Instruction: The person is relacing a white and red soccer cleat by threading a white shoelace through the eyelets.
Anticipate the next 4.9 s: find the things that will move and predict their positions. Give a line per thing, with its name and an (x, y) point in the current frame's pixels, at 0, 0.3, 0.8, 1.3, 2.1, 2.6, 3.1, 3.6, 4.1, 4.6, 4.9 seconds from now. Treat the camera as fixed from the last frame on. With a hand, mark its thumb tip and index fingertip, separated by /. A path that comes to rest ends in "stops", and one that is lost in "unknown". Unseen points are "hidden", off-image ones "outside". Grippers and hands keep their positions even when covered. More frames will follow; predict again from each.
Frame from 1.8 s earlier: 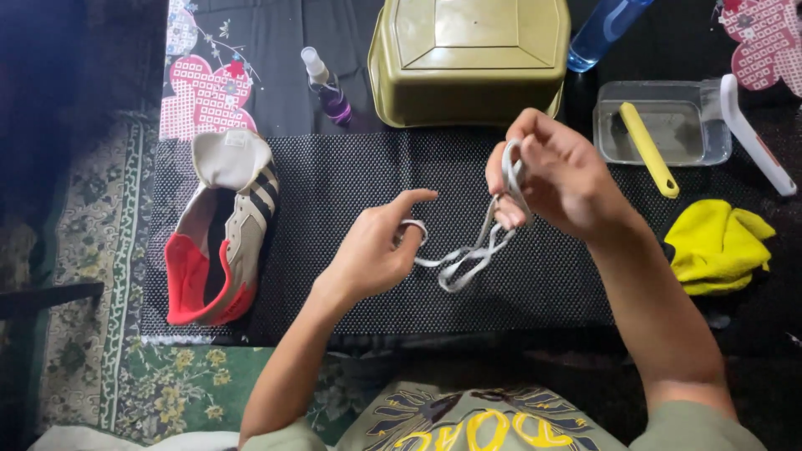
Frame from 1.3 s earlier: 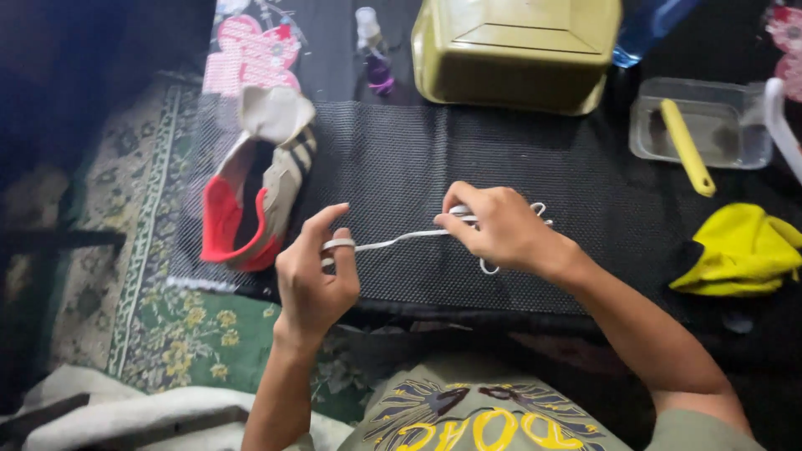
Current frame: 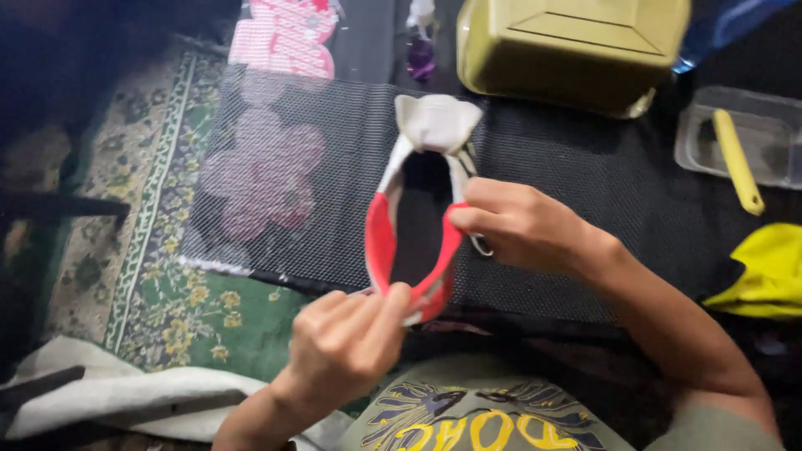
white and red soccer cleat: (421, 207) (570, 203) (607, 207) (607, 207) (607, 207) (607, 207) (607, 207) (553, 207) (559, 199) (568, 203) (568, 204)
white shoelace: (481, 246) (492, 245) (523, 220) (595, 251) (600, 299) (618, 294) (728, 294) (567, 211) (602, 187) (587, 225) (589, 228)
left hand: (397, 307)/(404, 288) (567, 311)/(542, 297) (522, 280)/(525, 267) (472, 296)/(483, 235) (523, 309)/(487, 325) (531, 290)/(517, 299) (568, 312)/(540, 296) (580, 184)/(528, 149) (541, 178)/(528, 166) (538, 182)/(531, 178) (546, 185)/(525, 172)
right hand: (479, 213)/(464, 229) (612, 236)/(591, 241) (621, 240)/(628, 220) (605, 259)/(622, 264) (610, 306)/(654, 335) (637, 310)/(675, 341) outside (584, 153)/(621, 159) (597, 200)/(603, 165) (602, 220)/(586, 216) (598, 226)/(579, 220)

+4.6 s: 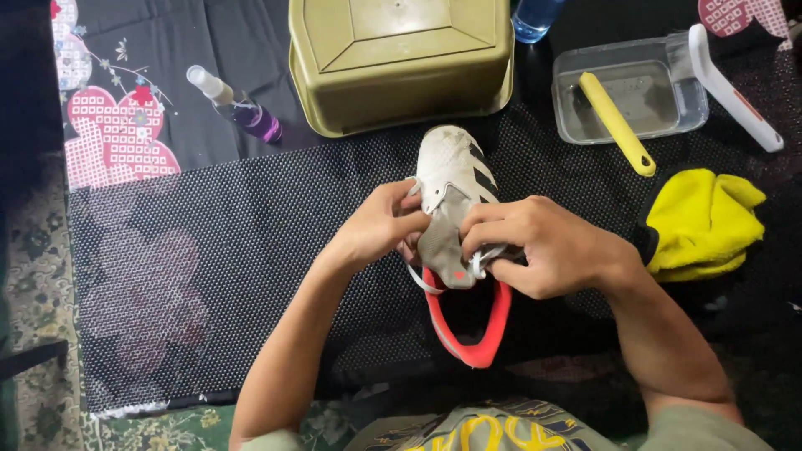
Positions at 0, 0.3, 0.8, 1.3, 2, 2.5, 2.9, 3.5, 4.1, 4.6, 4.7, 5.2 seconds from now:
white and red soccer cleat: (456, 242) (456, 244) (460, 247) (461, 246) (473, 247) (467, 248) (469, 245) (467, 252) (467, 252) (473, 250) (468, 248) (466, 246)
white shoelace: (482, 259) (486, 263) (490, 246) (495, 262) (496, 249) (504, 245) (503, 240) (560, 259) (557, 393) (529, 202) (536, 193) (539, 201)
left hand: (428, 220)/(419, 218) (435, 223)/(413, 212) (442, 240)/(417, 203) (440, 242)/(421, 207) (474, 259)/(467, 248) (452, 253)/(427, 246) (460, 262)/(444, 244) (300, 211)/(319, 228) (114, 333)/(181, 372) (455, 305)/(444, 261) (442, 286)/(440, 261) (440, 281)/(443, 287)
right hand: (491, 257)/(469, 261) (487, 265)/(463, 268) (484, 241)/(468, 239) (484, 276)/(480, 254) (500, 270)/(496, 250) (494, 261)/(491, 248) (490, 253)/(499, 245) (623, 262)/(623, 255) (772, 216)/(746, 222) (517, 234)/(527, 189) (493, 290)/(500, 253) (478, 269)/(501, 272)

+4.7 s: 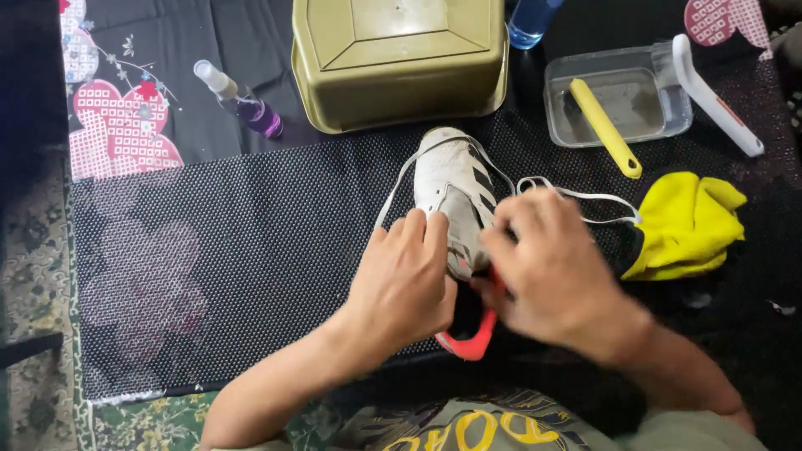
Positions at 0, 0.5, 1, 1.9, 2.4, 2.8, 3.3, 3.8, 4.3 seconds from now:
white shoelace: (526, 185) (530, 194) (516, 178) (528, 188) (523, 216) (523, 226) stops
left hand: (436, 274)/(434, 250) (435, 270)/(437, 276) (399, 206)/(398, 223) (442, 214)/(414, 160) (436, 215)/(415, 174) (435, 208)/(418, 185) (437, 205)/(417, 183) (432, 202)/(418, 186) (430, 199)/(417, 188)
right hand: (485, 279)/(492, 243) (470, 257)/(493, 261) (485, 173)/(483, 152) (610, 90)/(604, 91) (447, 170)/(444, 167) (449, 178)/(451, 178) (445, 181)/(451, 182) (439, 180)/(439, 179) (435, 184)/(435, 183)

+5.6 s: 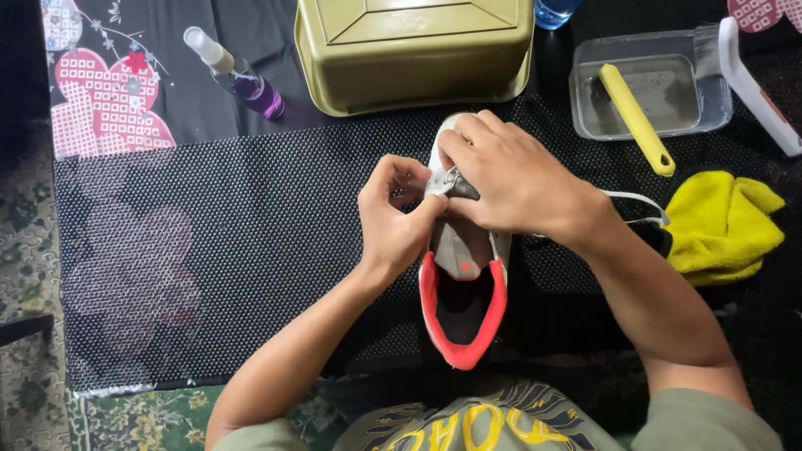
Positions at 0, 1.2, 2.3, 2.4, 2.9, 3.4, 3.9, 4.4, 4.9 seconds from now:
white shoelace: (627, 200) (621, 199) (590, 198) (590, 198) (590, 199) (591, 197) (572, 196) (571, 201) (536, 209)
left hand: (438, 196)/(424, 178) (435, 196)/(426, 174) (437, 195)/(426, 174) (437, 195)/(425, 173) (437, 194)/(424, 172) (439, 193)/(427, 174) (427, 197)/(410, 185) (420, 198)/(403, 191) (425, 199)/(415, 188)
right hand: (449, 206)/(453, 163) (463, 201)/(451, 158) (460, 188)/(454, 180) (460, 188)/(455, 179) (449, 175)/(451, 174) (439, 176)/(447, 179) (427, 187)/(445, 194) (427, 204)/(442, 203) (485, 307)/(503, 310)

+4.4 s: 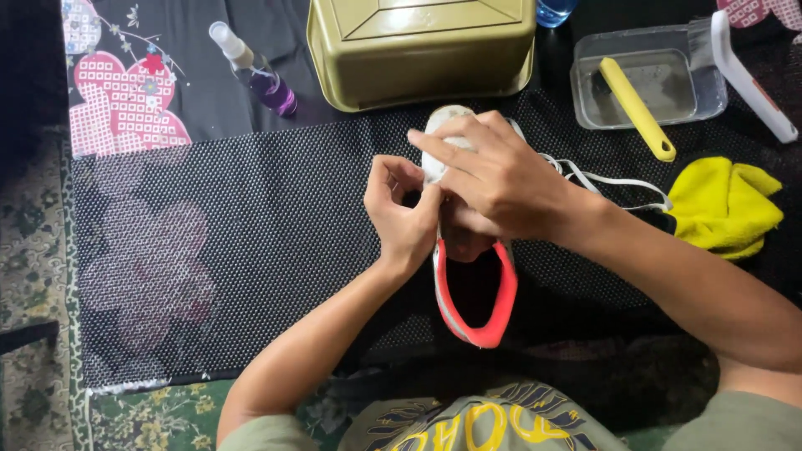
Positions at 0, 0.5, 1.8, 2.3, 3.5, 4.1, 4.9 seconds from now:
white and red soccer cleat: (469, 231) (468, 225) (498, 231) (498, 231) (490, 225) stops
white shoelace: (579, 177) (548, 180) (546, 264) (570, 191) (563, 171) (589, 165) (596, 171)
left hand: (430, 185)/(414, 177) (436, 184)/(426, 173) (520, 267)/(520, 272) (473, 261)/(468, 274) (474, 204)/(467, 188) (484, 206)/(474, 192) (487, 202)/(478, 190)
right hand: (440, 186)/(454, 184) (501, 277)/(518, 280) (543, 232)/(539, 215) (590, 222)/(602, 222) (511, 163)/(504, 166) (507, 170)/(501, 174) (499, 172)/(500, 176)

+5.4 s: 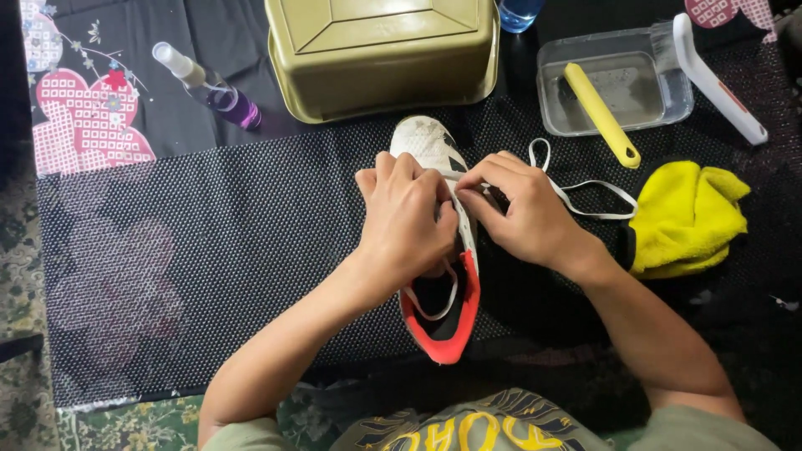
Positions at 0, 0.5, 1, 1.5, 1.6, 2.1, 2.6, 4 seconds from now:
white and red soccer cleat: (454, 241) (446, 246) (428, 247) (412, 282) stops
white shoelace: (558, 188) (533, 185) (473, 247) (488, 253) (487, 250) (462, 267) (434, 250) (445, 251)
left hand: (447, 211)/(436, 208) (441, 220)/(430, 206) outside (480, 371)/(456, 378) (495, 361)/(489, 332) (391, 321)/(387, 287) (406, 319)/(409, 291) (433, 223)/(436, 228)
right hand: (457, 191)/(456, 190) (456, 262)/(487, 227) (473, 243)/(488, 254) (485, 385)/(468, 342) (507, 338)/(487, 338) (730, 272)/(657, 265) (442, 315)/(401, 287) (444, 225)/(408, 195)

